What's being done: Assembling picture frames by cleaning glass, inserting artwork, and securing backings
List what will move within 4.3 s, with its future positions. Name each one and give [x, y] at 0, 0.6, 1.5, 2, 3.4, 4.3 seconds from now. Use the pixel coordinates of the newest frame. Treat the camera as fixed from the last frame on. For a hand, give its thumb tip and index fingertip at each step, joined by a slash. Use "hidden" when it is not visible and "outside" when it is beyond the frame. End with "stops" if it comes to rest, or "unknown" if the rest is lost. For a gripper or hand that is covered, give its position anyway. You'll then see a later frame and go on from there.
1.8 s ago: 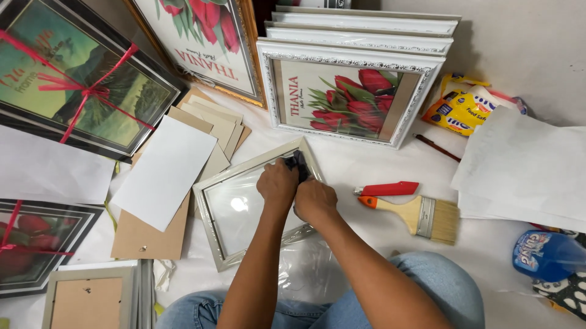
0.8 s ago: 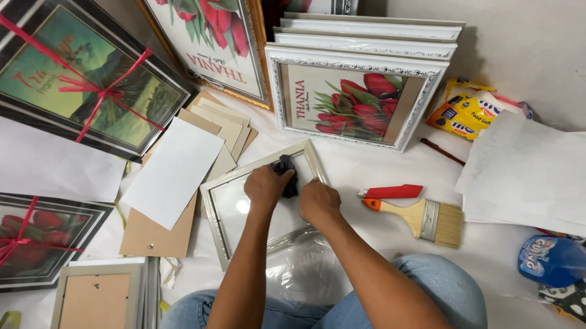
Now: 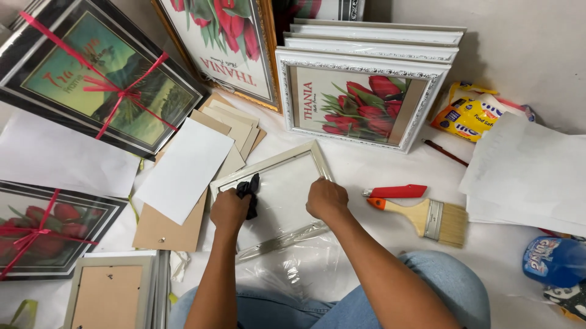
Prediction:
dark cleaning cloth: [249, 193] [306, 179] [258, 209] [312, 207] [258, 188] [286, 211]
left hand: [249, 200]/[238, 198] [304, 191]/[294, 188] [261, 216]/[248, 214] [317, 212]/[307, 206] [246, 194]/[247, 186] [275, 217]/[278, 208]

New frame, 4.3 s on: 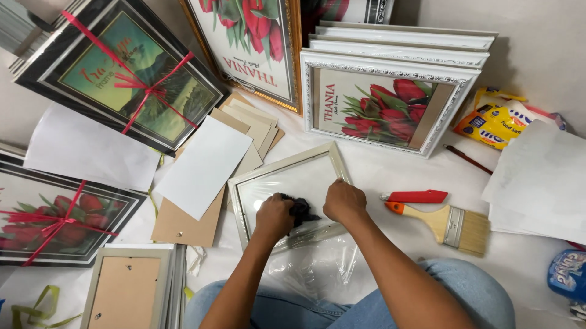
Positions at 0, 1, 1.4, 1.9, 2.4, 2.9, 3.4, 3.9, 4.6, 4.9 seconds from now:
dark cleaning cloth: [299, 210] [321, 212] [322, 188] [324, 165] [391, 165] stops
paintbrush with orange-tipped handle: [443, 225] [443, 225] [443, 225] [443, 225] [443, 225] [447, 223] [365, 198] [311, 186] [234, 247] [316, 213]
left hand: [288, 216]/[292, 206] [313, 214]/[317, 210] [312, 191]/[315, 188] [321, 170]/[317, 165] [397, 189]/[384, 159] [415, 220]/[413, 211] [323, 229]/[318, 225] [224, 199]/[224, 189] [215, 194]/[215, 193] [211, 195]/[211, 193]
right hand: [335, 200]/[343, 185] [338, 192]/[343, 189] [335, 194]/[340, 187] [333, 178]/[340, 165] [335, 155]/[338, 132] [329, 157]/[329, 143] [293, 210]/[307, 200] [309, 190]/[310, 179] [238, 254]/[234, 243] [318, 216]/[316, 205]

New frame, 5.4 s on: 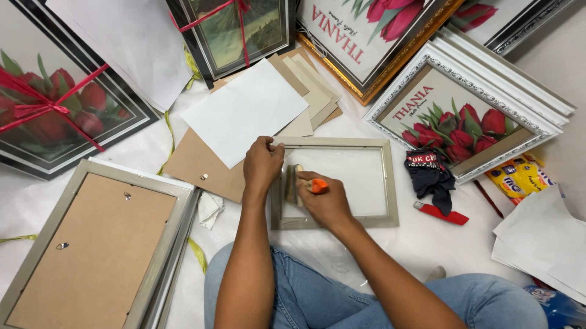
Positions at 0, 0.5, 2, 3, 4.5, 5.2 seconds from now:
paintbrush with orange-tipped handle: [302, 184] [349, 162] [368, 188] [394, 188] hidden hidden
left hand: [280, 147]/[271, 144] [276, 151]/[270, 148] [278, 154]/[284, 149] [282, 152]/[279, 148] [288, 167]/[271, 183] [281, 138]/[271, 145]
right hand: [305, 189]/[300, 176] [346, 166]/[347, 157] [368, 190]/[365, 179] [390, 199]/[386, 187] [389, 203]/[400, 202] [368, 150]/[362, 147]

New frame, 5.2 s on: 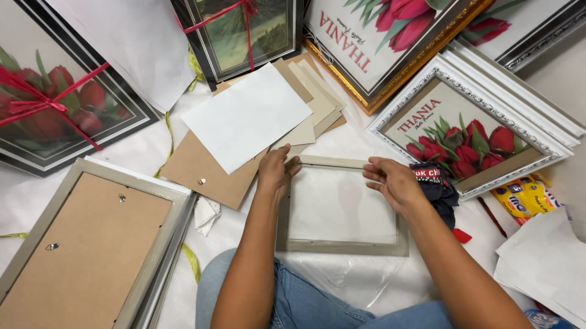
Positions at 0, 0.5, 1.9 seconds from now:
beige cardboard sheet: [318, 101] [318, 101] [375, 36]
left hand: [288, 145]/[277, 151] [276, 142]/[273, 151] [270, 145]/[278, 146]
right hand: [377, 163]/[371, 160] [338, 108]/[336, 114] [427, 59]/[421, 63]

